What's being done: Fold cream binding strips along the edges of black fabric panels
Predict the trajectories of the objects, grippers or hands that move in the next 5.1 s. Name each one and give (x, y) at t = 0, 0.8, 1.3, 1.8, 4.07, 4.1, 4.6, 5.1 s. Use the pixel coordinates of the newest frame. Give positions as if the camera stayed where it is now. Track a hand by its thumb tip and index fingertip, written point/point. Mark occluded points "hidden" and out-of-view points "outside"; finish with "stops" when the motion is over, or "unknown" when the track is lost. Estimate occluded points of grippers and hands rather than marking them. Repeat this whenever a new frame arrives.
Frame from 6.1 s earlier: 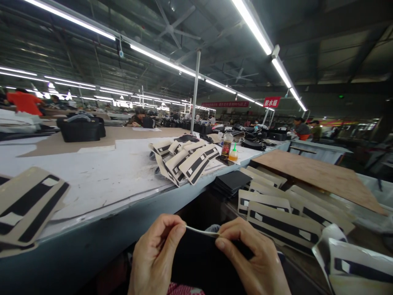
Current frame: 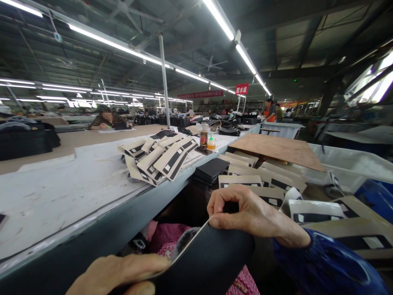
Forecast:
black fabric panel with cream backing: (206, 261) (213, 259) (217, 258) (206, 248) (205, 244) (205, 244) (206, 248) (202, 251)
right hand: (203, 226)/(223, 223) (207, 228)/(227, 224) (203, 224)/(224, 223) (200, 226)/(209, 233) (202, 195)/(202, 206) (202, 195)/(202, 206) (206, 199)/(204, 209) (201, 204)/(198, 213)

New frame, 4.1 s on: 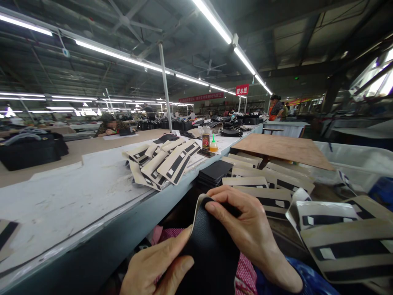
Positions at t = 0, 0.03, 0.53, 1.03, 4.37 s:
black fabric panel with cream backing: (210, 250) (210, 250) (210, 254) (206, 258) (202, 259)
right hand: (205, 200)/(206, 211) (205, 199)/(206, 211) (209, 204)/(208, 214) (204, 209)/(201, 219) (187, 227)/(191, 222)

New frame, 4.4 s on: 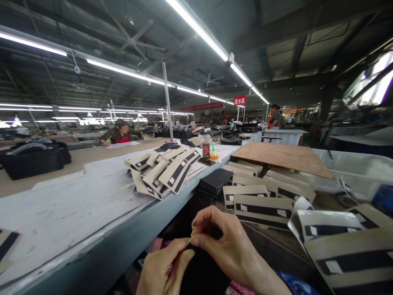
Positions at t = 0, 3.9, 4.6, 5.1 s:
black fabric panel with cream backing: (204, 266) (217, 178) stops
right hand: (189, 235)/(193, 230) (290, 227)/(244, 220) (249, 259)/(208, 232) (239, 221)/(206, 251)

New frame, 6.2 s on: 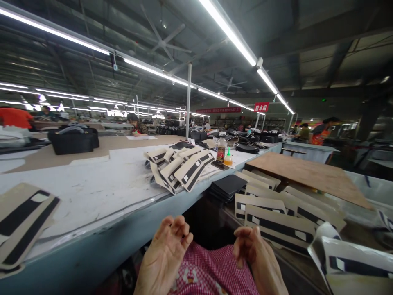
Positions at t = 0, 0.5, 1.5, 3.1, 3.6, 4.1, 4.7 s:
left hand: (170, 225)/(171, 219) (144, 225)/(142, 239) (109, 221)/(113, 241) unknown
right hand: (254, 225)/(235, 235) (238, 231)/(224, 246) (217, 240)/(213, 255) (218, 243)/(216, 258) (214, 246)/(213, 258) (209, 247)/(211, 257) (211, 247)/(212, 261)

